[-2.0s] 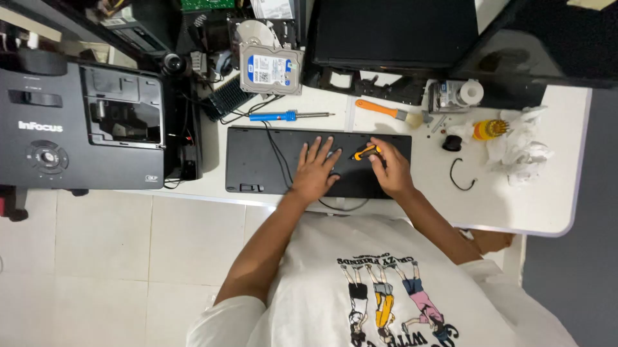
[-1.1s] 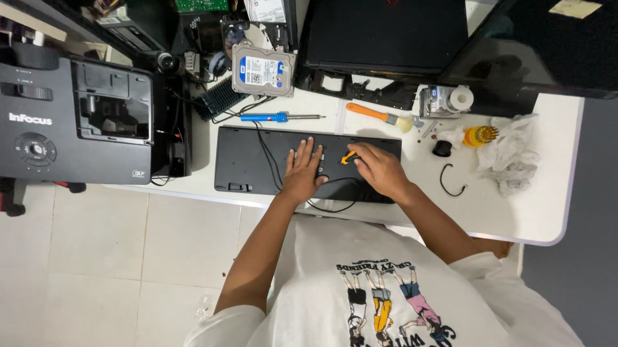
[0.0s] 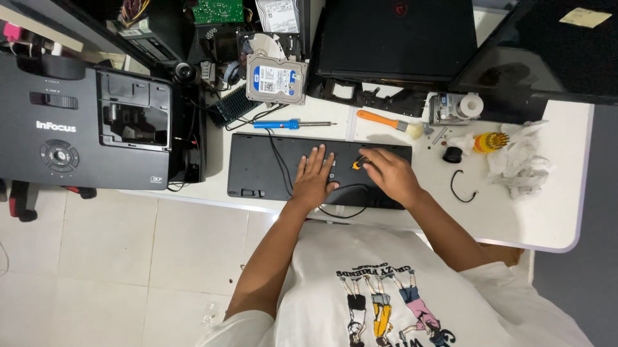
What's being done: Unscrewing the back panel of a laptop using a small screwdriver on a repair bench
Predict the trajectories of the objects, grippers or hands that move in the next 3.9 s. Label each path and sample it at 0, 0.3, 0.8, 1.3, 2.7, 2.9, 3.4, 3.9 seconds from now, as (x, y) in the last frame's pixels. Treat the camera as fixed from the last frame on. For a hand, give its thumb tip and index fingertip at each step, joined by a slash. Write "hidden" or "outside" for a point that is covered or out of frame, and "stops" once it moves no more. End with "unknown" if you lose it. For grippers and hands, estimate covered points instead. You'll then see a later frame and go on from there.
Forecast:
small orange and black screwdriver: (360, 162) (355, 166) hidden hidden (352, 167) (343, 168) hidden hidden
left hand: (337, 186)/(332, 156) (337, 186)/(332, 155) (338, 185)/(332, 155) (337, 185)/(333, 155) (354, 172)/(354, 150) (353, 172)/(352, 164) (349, 175)/(351, 168) (353, 171)/(357, 164)
right hand: (365, 165)/(360, 151) (361, 169)/(352, 161) (354, 170)/(356, 163) (354, 174)/(354, 176) (348, 172)/(345, 161) (347, 173)/(343, 164) (342, 175)/(338, 175) (347, 168)/(344, 166)

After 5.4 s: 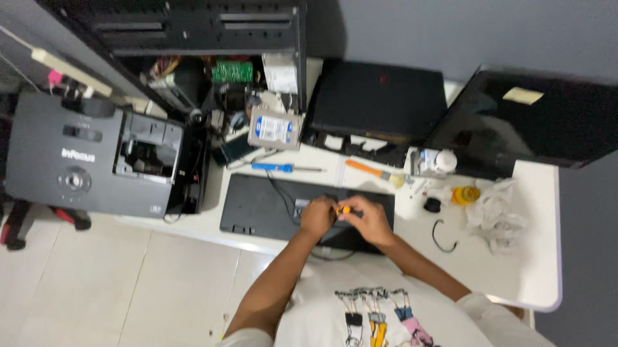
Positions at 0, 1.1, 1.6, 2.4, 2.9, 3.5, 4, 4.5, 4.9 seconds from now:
small orange and black screwdriver: (344, 209) (366, 193) (370, 194) (393, 193) (395, 201) (392, 198) (387, 191) stops
black wired keyboard: (307, 214) (307, 214) (309, 212) (312, 193) stops
left hand: (333, 211)/(336, 212) (338, 207)/(335, 207) (333, 214)/(332, 201) (335, 230)/(348, 210) (336, 244)/(330, 239) (303, 240)/(297, 239) (244, 216)/(237, 227) (236, 194)/(231, 194) (256, 195)/(240, 180)
right hand: (341, 215)/(341, 205) (374, 189)/(375, 174) (376, 191)/(379, 175) (395, 193)/(399, 182) (399, 204)/(404, 195) (389, 198)/(398, 189) (378, 192)/(388, 182) (379, 196)/(390, 188) (378, 196)/(388, 188)

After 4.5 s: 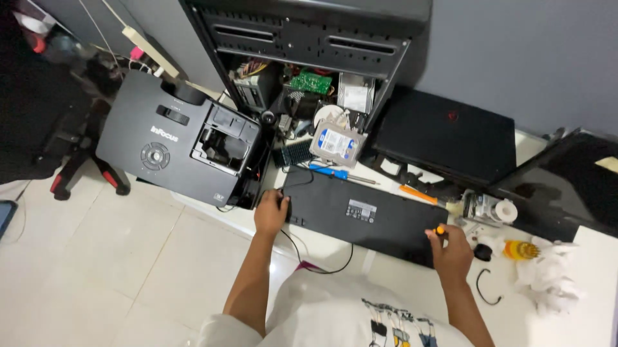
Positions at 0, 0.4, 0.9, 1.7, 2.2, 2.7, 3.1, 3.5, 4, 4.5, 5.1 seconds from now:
left hand: (287, 198)/(281, 197) (305, 203)/(294, 185) (305, 203)/(294, 186) (305, 202)/(294, 186) (305, 203)/(294, 186) (306, 203)/(295, 186) (306, 203)/(295, 186) (305, 203)/(294, 185) (306, 204)/(296, 186) (343, 222)/(347, 209) (351, 222)/(351, 209)
right hand: (430, 231)/(443, 226) (429, 232)/(440, 225) (433, 234)/(445, 229) (435, 230)/(442, 224) (437, 228)/(442, 221) (437, 231)/(434, 226) (435, 226)/(432, 218) (430, 229)/(427, 222) (434, 230)/(431, 223) (435, 231)/(444, 228) (443, 234)/(450, 226)

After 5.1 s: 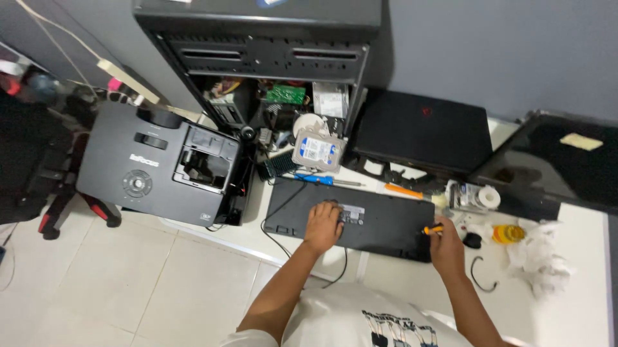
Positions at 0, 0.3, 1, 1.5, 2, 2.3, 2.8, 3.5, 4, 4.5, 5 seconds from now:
left hand: (342, 225)/(341, 212) (372, 243)/(376, 228) (381, 246)/(383, 229) (390, 253)/(389, 224) (389, 253)/(388, 224) (389, 252)/(387, 224) (389, 252)/(388, 225) (389, 252)/(388, 225) (391, 252)/(389, 224) (435, 239)/(437, 229) (432, 237)/(434, 231)
right hand: (432, 226)/(438, 216) (429, 231)/(445, 236) (416, 224)/(419, 226) (428, 233)/(428, 228) (431, 224)/(433, 221) (431, 225)/(433, 222) (427, 233)/(428, 224) (430, 237)/(424, 231) (422, 234)/(421, 227) (426, 232)/(428, 231) (426, 241)/(427, 233)

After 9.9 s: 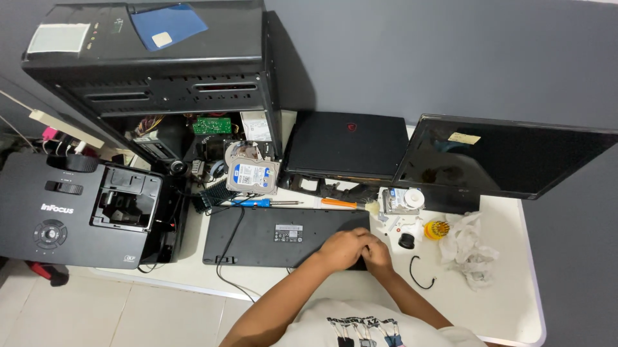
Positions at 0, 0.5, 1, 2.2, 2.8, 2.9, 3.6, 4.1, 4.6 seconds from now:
small orange and black screwdriver: (362, 241) (363, 242) (364, 244) hidden (363, 250) (362, 249) (279, 221) (257, 243) (243, 261)
left hand: (367, 250)/(371, 246) (372, 251)/(372, 242) (368, 251)/(368, 238) (362, 258)/(377, 249) (363, 258)/(363, 244) (363, 259)/(364, 242) (279, 226)/(273, 214) (252, 247)/(248, 240) (237, 266)/(232, 259)
right hand: (360, 244)/(362, 243) (357, 244)/(360, 242) (361, 246)/(362, 247) (361, 250)/(356, 239) (359, 248)/(358, 245) (360, 254)/(361, 241) (321, 234)/(317, 223) (316, 241)/(312, 229) (314, 238)/(309, 233)

